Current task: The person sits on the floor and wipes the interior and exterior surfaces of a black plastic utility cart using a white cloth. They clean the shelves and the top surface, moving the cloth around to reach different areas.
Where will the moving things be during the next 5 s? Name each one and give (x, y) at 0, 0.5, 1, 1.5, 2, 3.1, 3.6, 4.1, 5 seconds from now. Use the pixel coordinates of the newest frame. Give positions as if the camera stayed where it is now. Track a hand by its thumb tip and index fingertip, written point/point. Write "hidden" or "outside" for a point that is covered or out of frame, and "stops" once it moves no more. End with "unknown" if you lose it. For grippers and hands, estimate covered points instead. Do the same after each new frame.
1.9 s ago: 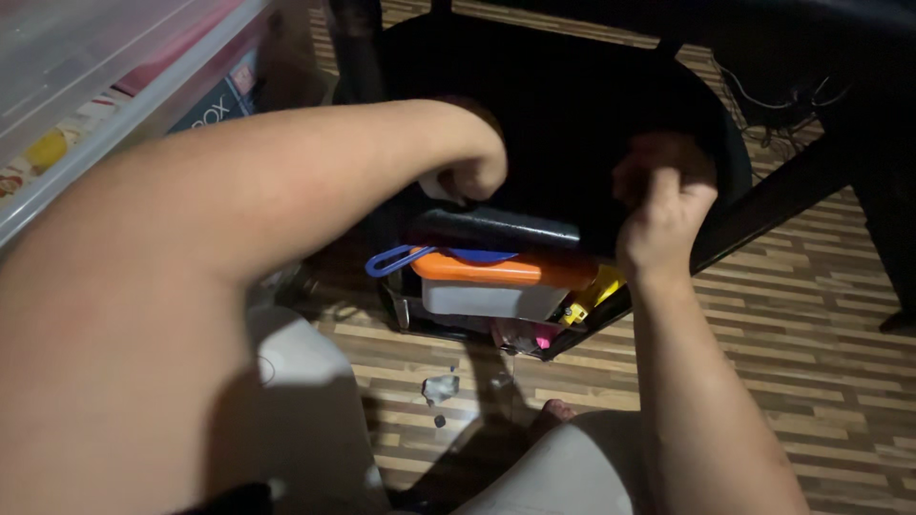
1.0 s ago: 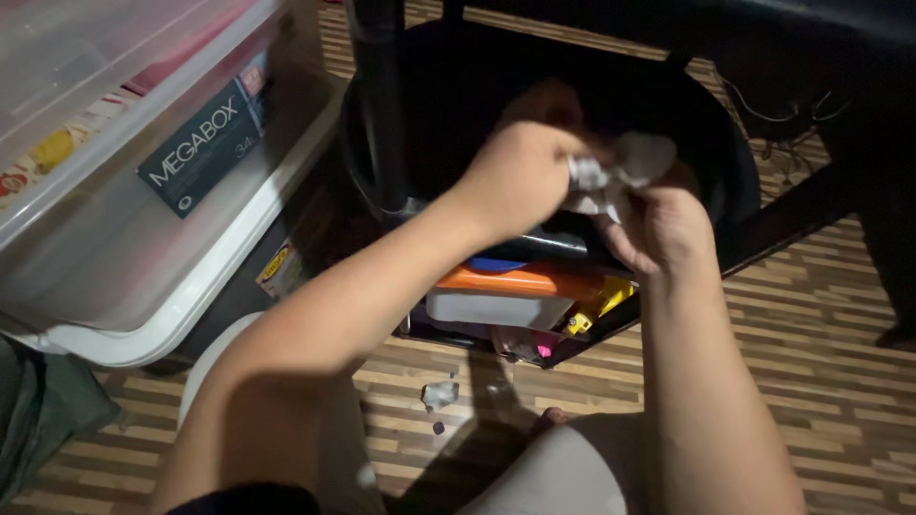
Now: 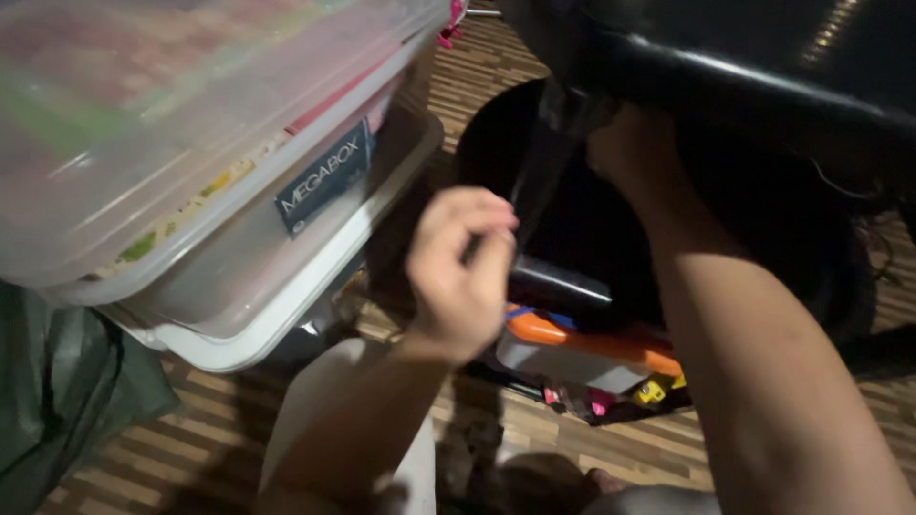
white cleaning cloth: hidden hidden hidden (558, 254) (581, 253) (549, 297) (557, 285) (551, 288) hidden
left hand: (500, 235)/(503, 228) (474, 121)/(480, 122) (464, 117)/(470, 115) (472, 119)/(473, 122) (469, 121)/(472, 122) (509, 292)/(527, 259) (534, 302)/(540, 278) (548, 289)/(538, 274) (485, 250)/(481, 249)
right hand: (600, 98)/(603, 90) (543, 96)/(554, 92) (509, 181)/(499, 173) (569, 255)/(566, 254) (613, 274)/(591, 257) (557, 272)/(554, 252) (578, 274)/(588, 266) (565, 314)/(554, 289) (628, 281)/(632, 280)

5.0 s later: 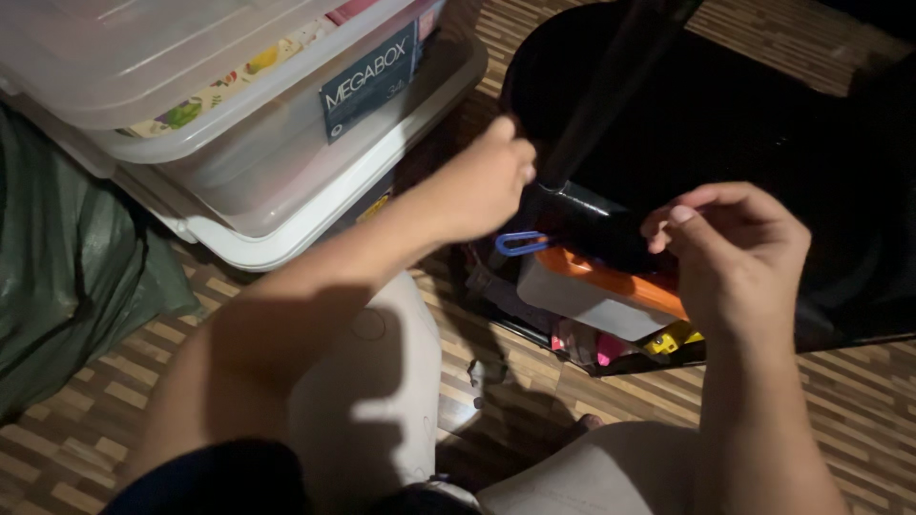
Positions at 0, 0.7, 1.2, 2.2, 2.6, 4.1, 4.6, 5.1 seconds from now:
white cleaning cloth: hidden (583, 190) (585, 188) (684, 194) hidden (630, 197) (794, 306) (754, 257)
left hand: (526, 174)/(522, 175) (570, 215)/(577, 185) (574, 210)/(576, 191) (656, 217)/(659, 209) (761, 328)/(755, 314) (609, 214)/(627, 200) (754, 316)/(753, 303) (720, 261)/(732, 240)
right hand: (676, 206)/(681, 203) (747, 206)/(747, 209) (778, 215)/(778, 221) outside outside outside (861, 261)/(855, 268) (782, 270)/(773, 244)

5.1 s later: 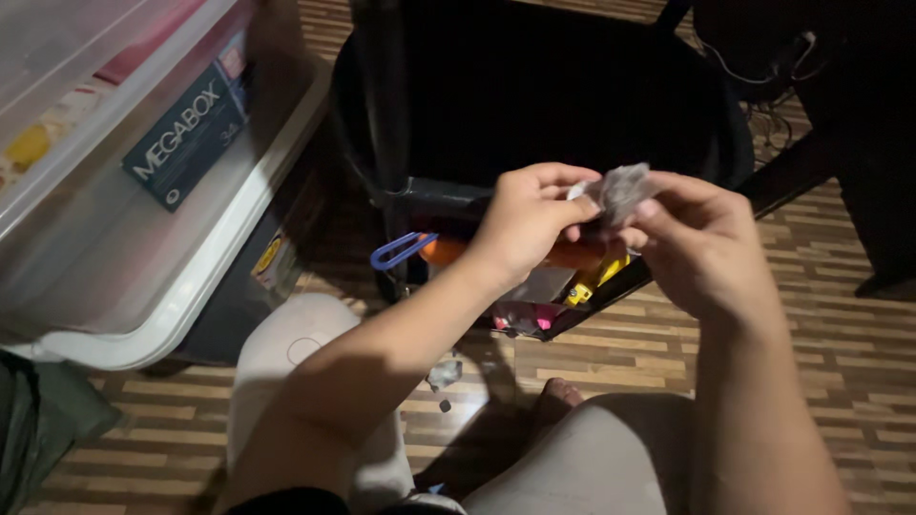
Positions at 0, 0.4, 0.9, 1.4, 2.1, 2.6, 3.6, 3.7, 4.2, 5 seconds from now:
white cleaning cloth: (618, 193) (665, 244) (725, 193) (769, 155) hidden hidden (720, 263) (711, 254) (647, 124) hidden
left hand: (593, 205)/(600, 181) (599, 224)/(612, 201) (586, 157)/(596, 128) (592, 166)/(599, 141) (617, 169)/(620, 154) (611, 176)/(617, 157) (585, 165)/(594, 145) (607, 183)/(620, 166) (631, 130)/(634, 128) (592, 53)/(583, 62)
right hand: (640, 201)/(626, 178) (695, 250)/(704, 223) (729, 228)/(735, 218) (771, 146)/(771, 153) (721, 72)/(722, 55) (748, 67)/(753, 51) (739, 260)/(738, 254) (724, 254)/(724, 246) (656, 160)/(681, 122) (687, 180)/(705, 148)

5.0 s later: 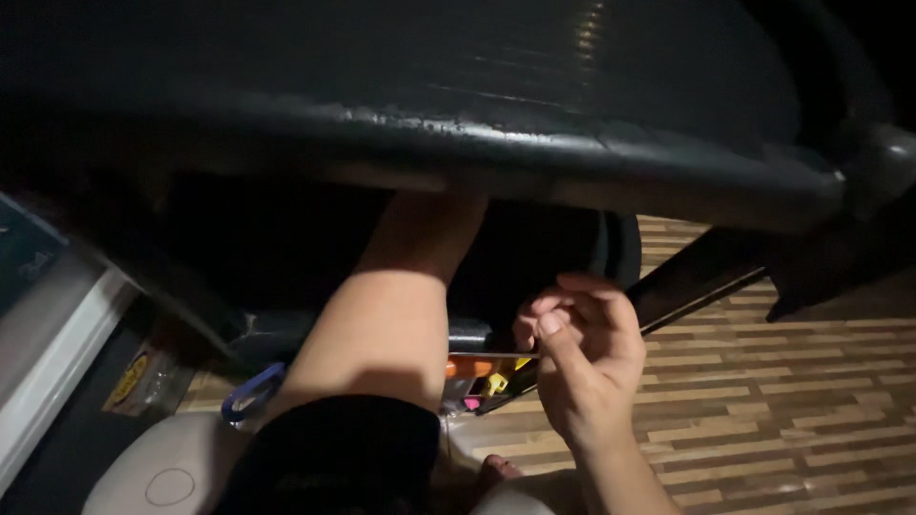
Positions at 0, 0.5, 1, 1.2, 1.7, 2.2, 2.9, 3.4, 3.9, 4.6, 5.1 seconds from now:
left hand: (484, 132)/(478, 138) (477, 125)/(471, 129) (387, 92)/(382, 96) (355, 79)/(349, 84) (329, 83)/(323, 88) (326, 99)/(320, 100) (416, 228)/(410, 215) (119, 215)/(119, 206) (203, 291)/(211, 285) (331, 335)/(335, 312) (290, 349)/(297, 311)
right hand: (549, 319)/(565, 281) (536, 306)/(555, 272) (535, 310)/(551, 277) (531, 312)/(547, 281) (521, 313)/(534, 280) (523, 312)/(537, 282) (501, 296)/(519, 274) (505, 286)/(519, 272) (508, 295)/(520, 287) (508, 293)/(516, 294) (501, 297)/(512, 295)

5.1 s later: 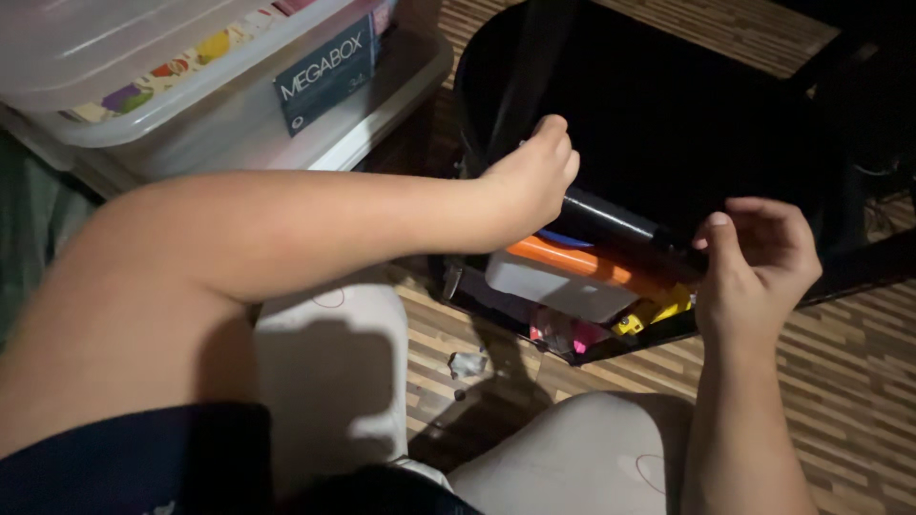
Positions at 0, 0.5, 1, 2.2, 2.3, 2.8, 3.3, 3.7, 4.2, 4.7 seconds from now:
white cleaning cloth: hidden hidden hidden (523, 158) (529, 161) (559, 135) (612, 149) (617, 220) (608, 220) (589, 222)
left hand: (509, 200)/(522, 174) (494, 216)/(493, 201) (524, 206)/(523, 190) (506, 159)/(525, 157) (507, 158)/(527, 157) (545, 82)/(571, 72) (553, 122)/(581, 99) (542, 275)/(572, 271) (535, 271)/(551, 265) (545, 271)/(581, 257)
right hand: (715, 211)/(727, 212) (711, 218)/(719, 215) (713, 212)/(722, 214) (667, 239)/(675, 220) (632, 242)/(638, 218) (572, 178)/(587, 134) (647, 186)/(639, 158) (682, 187)/(695, 170) (695, 219)/(685, 190) (604, 243)/(635, 189)

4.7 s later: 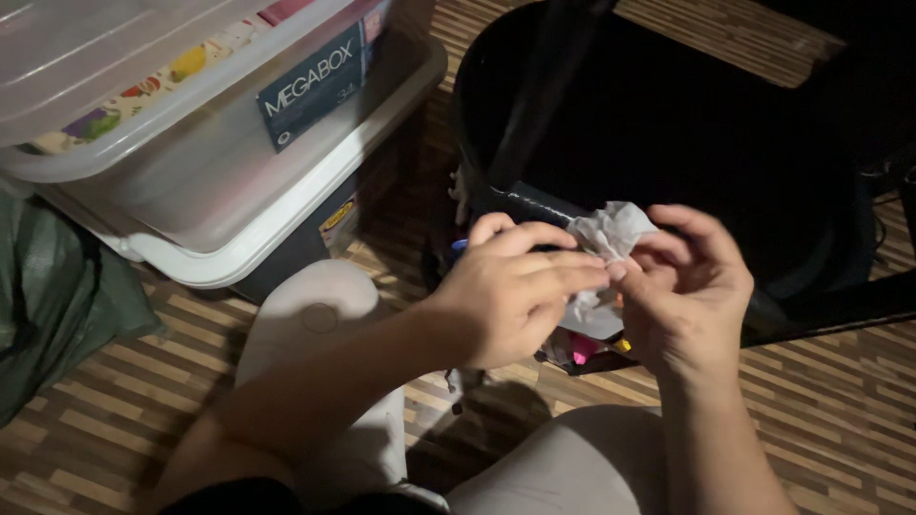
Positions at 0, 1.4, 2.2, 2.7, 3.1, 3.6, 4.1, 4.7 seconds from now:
white cleaning cloth: (607, 246) (521, 206) hidden hidden (653, 232) (589, 151) (537, 85) hidden
left hand: (560, 297)/(599, 285) (422, 154)/(431, 149) (423, 171)/(433, 165) (436, 166)/(446, 161) (437, 162)/(446, 149) (406, 154)/(414, 143) (391, 140)/(398, 122) (380, 134)/(386, 115)
right hand: (621, 268)/(656, 213) (529, 193)/(529, 179) (733, 269)/(721, 272) (552, 203)/(514, 176) (692, 261)/(657, 240) (735, 220)/(715, 214) (539, 63)/(529, 56) (601, 60)/(601, 59)

